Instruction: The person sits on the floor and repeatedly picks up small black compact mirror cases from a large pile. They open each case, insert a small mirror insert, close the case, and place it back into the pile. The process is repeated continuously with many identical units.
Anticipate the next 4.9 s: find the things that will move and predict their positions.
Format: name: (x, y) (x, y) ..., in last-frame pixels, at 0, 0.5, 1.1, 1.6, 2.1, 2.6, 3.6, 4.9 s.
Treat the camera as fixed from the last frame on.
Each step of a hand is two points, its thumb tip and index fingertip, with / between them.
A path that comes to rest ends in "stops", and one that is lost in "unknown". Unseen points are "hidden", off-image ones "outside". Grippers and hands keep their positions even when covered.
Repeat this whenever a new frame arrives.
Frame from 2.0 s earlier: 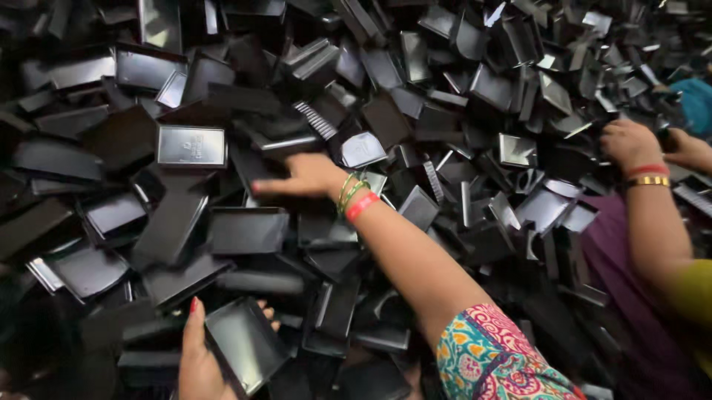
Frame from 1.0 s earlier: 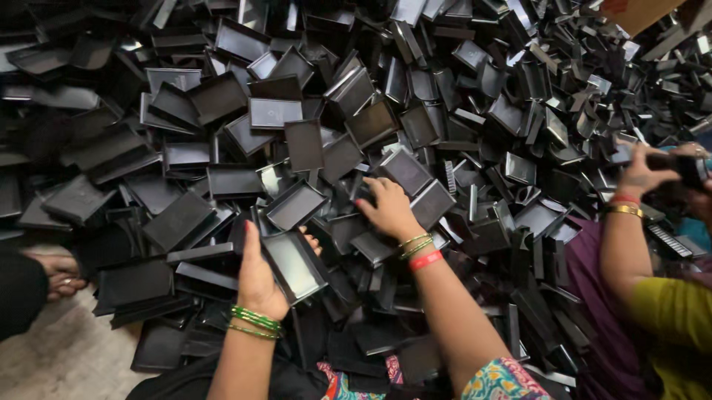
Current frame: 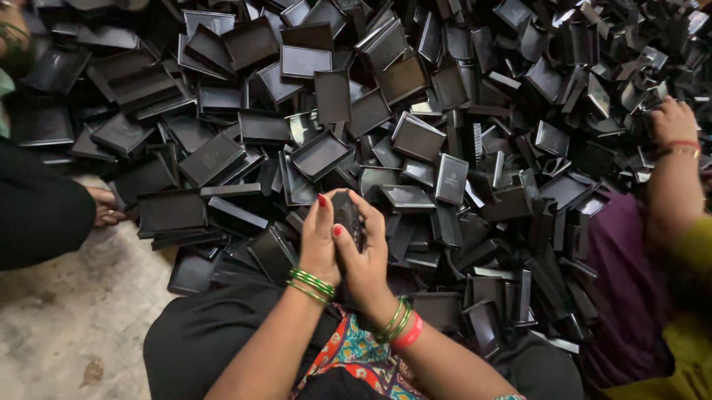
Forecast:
black plastic case tray: (343, 220) (366, 230) hidden hidden hidden hidden hidden hidden
black plastic case insert: (355, 226) (370, 230) hidden hidden hidden hidden hidden hidden
black plastic case with logo: (451, 179) (451, 179) (451, 179) (451, 179) (447, 183) (385, 186) (396, 224) (394, 252)
black ribbed insert: (477, 140) (477, 140) (477, 140) (477, 140) (473, 142) (404, 181) (405, 209) (401, 244)
left hand: (316, 200)/(343, 196) (351, 200)/(345, 214) (330, 196)/(323, 208) (373, 246)/(361, 242) (375, 240)/(365, 234) (368, 219)/(343, 182) (372, 240)/(369, 204) (396, 238)/(370, 237)
right hand: (337, 230)/(353, 197) (379, 227)/(368, 212) (660, 355)/(636, 330) (453, 172)/(474, 162) (433, 164)/(453, 155) (379, 214)/(390, 194) (383, 247)/(392, 205) (383, 281)/(387, 253)

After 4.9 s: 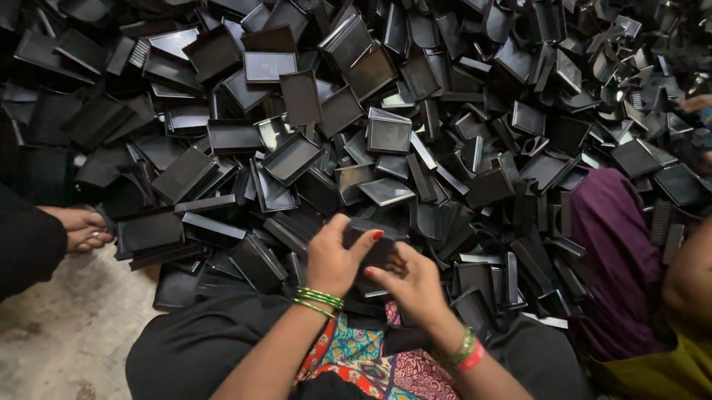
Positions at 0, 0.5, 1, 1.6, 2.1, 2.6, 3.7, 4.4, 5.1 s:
black case with ribbed insert: hidden hidden hidden hidden hidden hidden (445, 172) (351, 260) (355, 263)
left hand: (379, 230)/(355, 232) (398, 262)/(379, 258) (363, 295)/(357, 244) (304, 217)/(301, 193) (336, 233)/(313, 195) (388, 352)/(408, 307) (395, 326)/(396, 290) (315, 229)/(353, 239) (355, 268)/(346, 222)
right hand: (374, 274)/(376, 247) (596, 288)/(608, 245) (372, 230)/(374, 176) (484, 177)/(491, 174) (443, 280)/(460, 263) (460, 284)/(498, 267) (442, 182)/(452, 164) (381, 248)/(375, 234) (372, 253)/(367, 230)

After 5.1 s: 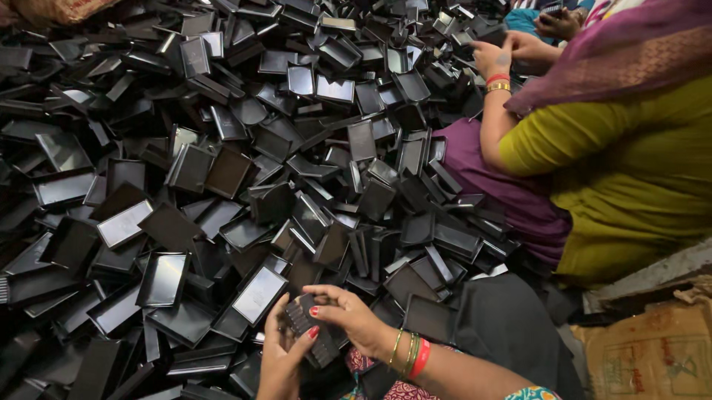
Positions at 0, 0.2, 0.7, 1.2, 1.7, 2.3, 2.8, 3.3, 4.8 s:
black case with ribbed insert: (311, 329) (313, 333) (308, 335) (312, 329) (311, 328) (328, 322) (340, 308) hidden hidden
left hand: (313, 333)/(287, 296) (313, 337)/(287, 297) (311, 340)/(281, 298) (316, 339)/(292, 300) (318, 342)/(298, 308) (329, 331)/(323, 327) (350, 330)/(341, 332) (348, 337)/(344, 322) (344, 332)/(338, 334)
right hand: (316, 312)/(304, 293) (314, 315)/(300, 299) (309, 319)/(294, 299) (311, 322)/(301, 295) (311, 330)/(297, 301) (323, 301)/(335, 297) (335, 287)/(342, 283) (621, 237)/(595, 241) (421, 228)/(416, 215)

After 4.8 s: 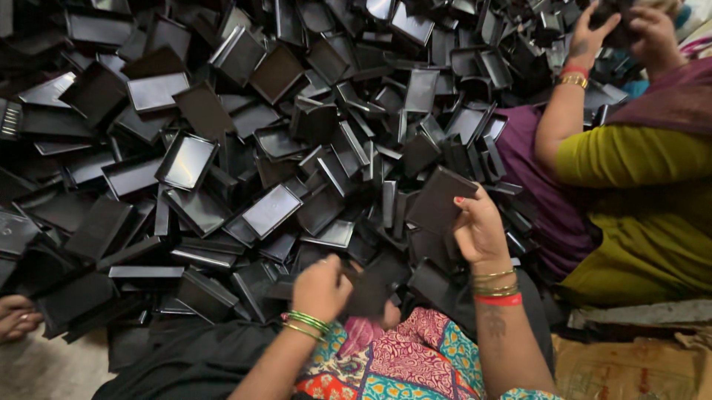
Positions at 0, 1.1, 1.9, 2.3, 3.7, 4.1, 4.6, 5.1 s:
black plastic case tray: (441, 201) hidden (342, 177) (269, 232) (344, 248) hidden hidden hidden
black plastic case insert: hidden (378, 135) (386, 206) (343, 228) (347, 242) hidden hidden hidden
left hand: (342, 276)/(335, 276) (293, 256)/(278, 244) (291, 212)/(291, 202) (227, 224)/(287, 213) (345, 247)/(335, 244) (306, 237)/(287, 226) (288, 226)/(261, 206) (294, 218)/(260, 201)
right hand: (454, 203)/(452, 189) (370, 134)/(375, 139) (396, 227)/(366, 178) (328, 257)/(330, 201) (352, 214)/(356, 223) (616, 217)/(583, 234) (335, 164)/(350, 133) (383, 210)/(388, 198)

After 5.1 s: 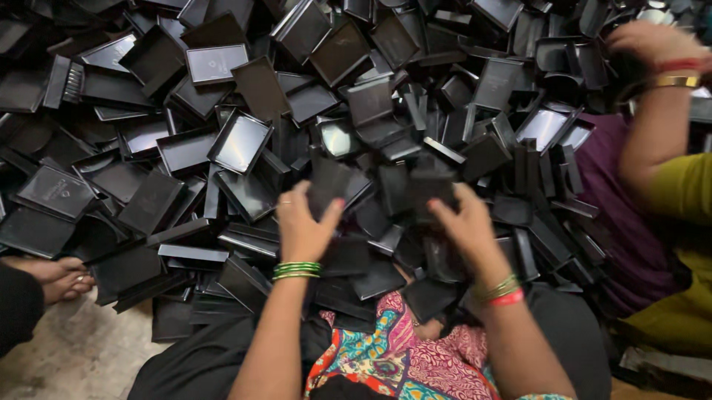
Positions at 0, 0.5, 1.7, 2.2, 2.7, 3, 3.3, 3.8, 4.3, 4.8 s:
black plastic case shell: (327, 189) (237, 173) (226, 174) (257, 182) (271, 187) (267, 183) (250, 178) (256, 186) (263, 182) (373, 211)
black ribbed insert: hidden hidden hidden hidden hidden hidden hidden (442, 94) (450, 100) (384, 205)
left hand: (336, 204)/(304, 183) (257, 185)/(233, 179) (245, 192)/(224, 181) (272, 198)/(253, 186) (289, 202)/(261, 183) (281, 196)/(258, 179) (266, 197)/(244, 183) (271, 207)/(250, 191) (278, 202)/(257, 184) (367, 212)/(366, 195)
right hand: (430, 206)/(437, 194) (493, 204)/(515, 185) (340, 216)/(334, 188) (428, 139)/(483, 129) (325, 116)/(357, 74) (287, 182)/(293, 133) (346, 164)/(340, 154) (428, 112)/(430, 101) (442, 120)/(453, 111) (392, 182)/(378, 172)

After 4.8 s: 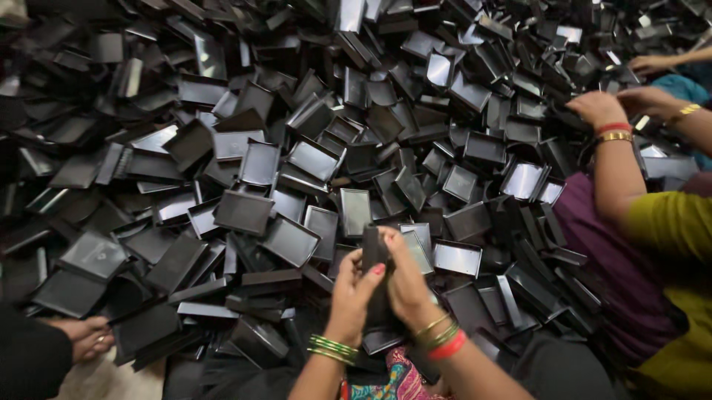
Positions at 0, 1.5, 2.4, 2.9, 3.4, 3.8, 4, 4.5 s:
black plastic case shell: (375, 267) (368, 283) hidden hidden hidden hidden hidden hidden
black plastic case shell: hidden hidden hidden (392, 253) (480, 248) (470, 248) (485, 248) (438, 204)
left hand: (369, 268)/(368, 252) (386, 314)/(357, 267) (347, 272)/(333, 275) (359, 290)/(348, 266) (362, 296)/(352, 291) (344, 295)/(339, 294) (334, 280)/(333, 280) (334, 279)/(332, 279)
right hand: (391, 239)/(378, 231) (383, 285)/(371, 233) (660, 306)/(620, 282) (392, 258)/(411, 229) (488, 247)/(475, 228) (488, 246)/(468, 234) (501, 247)/(469, 231) (460, 193)/(431, 188)

